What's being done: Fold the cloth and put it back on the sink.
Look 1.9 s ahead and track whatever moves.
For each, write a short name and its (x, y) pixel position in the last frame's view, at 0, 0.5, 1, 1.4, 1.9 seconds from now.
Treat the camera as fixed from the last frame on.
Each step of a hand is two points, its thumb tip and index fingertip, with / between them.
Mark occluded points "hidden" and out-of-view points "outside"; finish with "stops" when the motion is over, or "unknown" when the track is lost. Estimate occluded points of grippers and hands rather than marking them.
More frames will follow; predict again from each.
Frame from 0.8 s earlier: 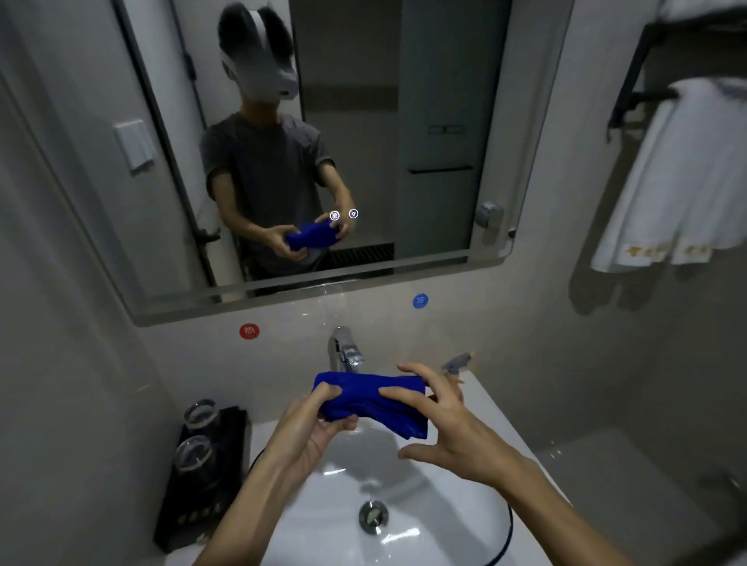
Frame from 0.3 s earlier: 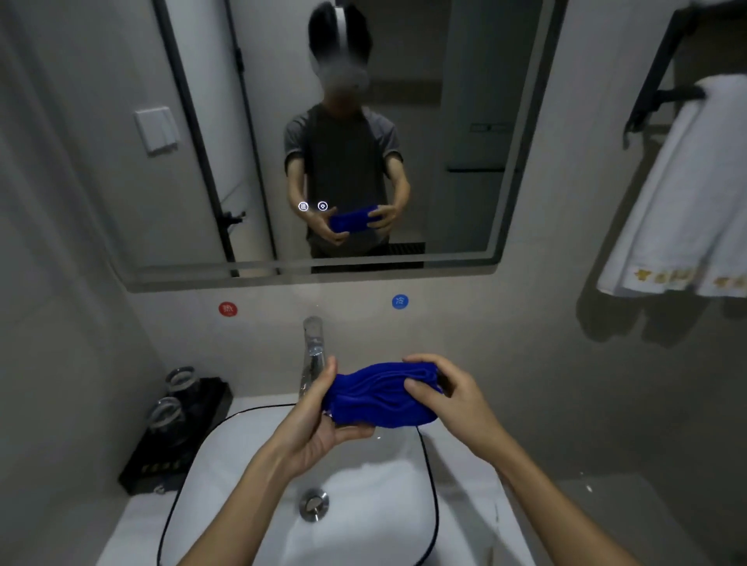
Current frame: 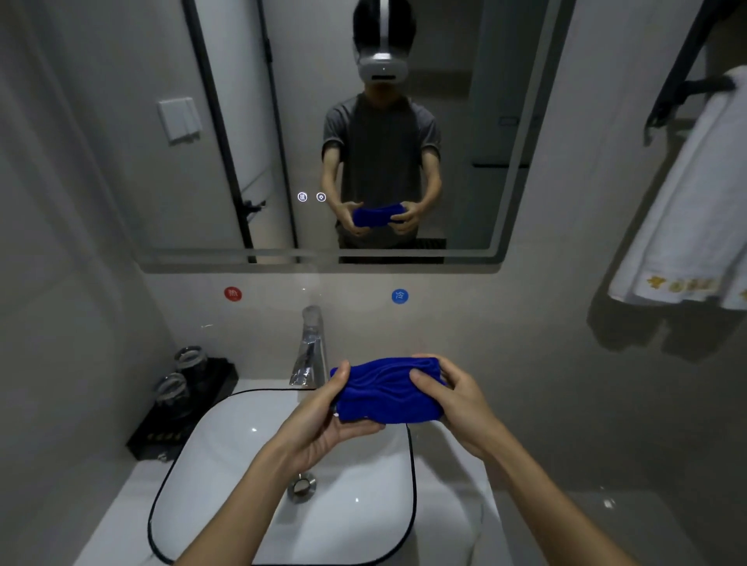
blue cloth: (388, 391) (382, 396) (411, 399) (436, 414) (460, 442)
left hand: (352, 364)/(376, 377) (351, 351)/(370, 364) (390, 362)/(399, 365) (408, 371)/(413, 375) (432, 423)/(447, 416)
right hand: (412, 373)/(407, 362) (424, 361)/(412, 364) (459, 351)/(436, 363) (467, 390)/(458, 391) (479, 418)/(475, 421)

